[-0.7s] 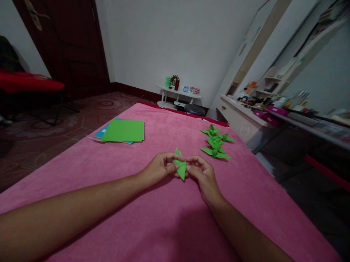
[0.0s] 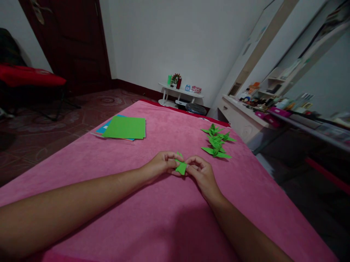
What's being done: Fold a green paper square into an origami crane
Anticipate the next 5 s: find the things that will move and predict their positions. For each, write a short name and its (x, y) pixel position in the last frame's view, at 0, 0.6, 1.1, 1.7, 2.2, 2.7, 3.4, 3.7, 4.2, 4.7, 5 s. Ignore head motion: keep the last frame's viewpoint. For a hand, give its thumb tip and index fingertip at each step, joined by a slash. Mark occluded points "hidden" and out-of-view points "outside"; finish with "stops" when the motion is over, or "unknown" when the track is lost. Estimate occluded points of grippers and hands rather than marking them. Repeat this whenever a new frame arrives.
green origami paper crane: (181, 166) (181, 169) (180, 170) (183, 159) (188, 159) (191, 161) (192, 164) (191, 164) (185, 158) (183, 161) (184, 162)
left hand: (183, 164)/(184, 161) (182, 166)/(184, 162) (185, 168)/(185, 163) (184, 167)/(181, 149) (184, 161)/(184, 164) (185, 161)/(182, 159) (186, 163)/(185, 168) (189, 171)/(184, 176) (185, 161)/(180, 170) (185, 162)/(180, 168) (182, 152)/(183, 168)
right hand: (185, 165)/(187, 165) (186, 167)/(184, 166) (187, 166)/(185, 166) (186, 164)/(188, 167) (187, 162)/(185, 163) (188, 161)/(186, 163) (187, 163)/(184, 170) (186, 165)/(186, 171) (190, 159)/(186, 168) (186, 163)/(185, 173) (187, 162)/(186, 171)

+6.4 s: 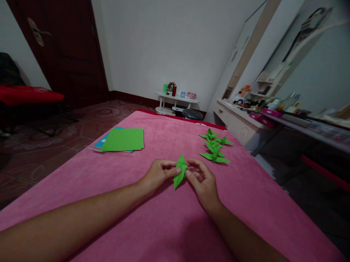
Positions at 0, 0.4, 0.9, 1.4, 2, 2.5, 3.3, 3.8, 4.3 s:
left hand: (183, 170)/(186, 168) (183, 174)/(183, 171) (184, 169)/(187, 167) (183, 171)/(184, 171) (185, 178)/(186, 177) (180, 178)/(185, 178) (180, 175)/(184, 175) stops
right hand: (188, 171)/(188, 162) (182, 175)/(182, 174) (187, 168)/(189, 169) (182, 173)/(184, 177) (184, 174)/(188, 166) (187, 175)/(179, 174) (186, 177)/(176, 175) stops

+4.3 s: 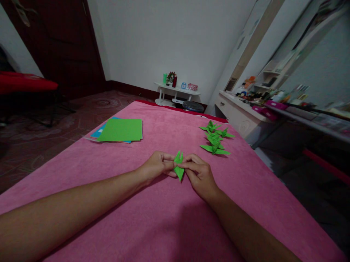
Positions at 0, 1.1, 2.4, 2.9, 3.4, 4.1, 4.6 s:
green origami paper crane: (179, 167) (181, 167) (190, 159) (191, 158) (184, 155) stops
left hand: (181, 166)/(183, 167) (184, 165)/(177, 154) (190, 168)/(182, 177) (185, 162)/(178, 164) (184, 160)/(183, 163) (177, 154)/(170, 161) (175, 151)/(175, 155)
right hand: (186, 166)/(175, 167) (184, 166)/(187, 169) (191, 158)/(188, 164) (195, 155)/(191, 165) (205, 154)/(190, 154) (195, 156)/(196, 162) (196, 155)/(195, 159)

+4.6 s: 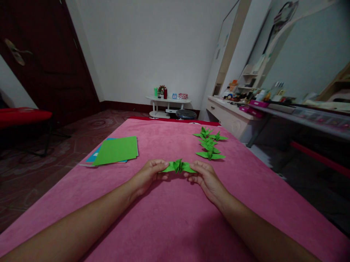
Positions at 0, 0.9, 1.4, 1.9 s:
left hand: (170, 164)/(171, 168) (166, 166)/(172, 163) (173, 172)/(176, 175) (171, 167)/(174, 164)
right hand: (190, 165)/(191, 169) (191, 166)/(192, 166) (189, 167)/(191, 172) (194, 157)/(189, 159)

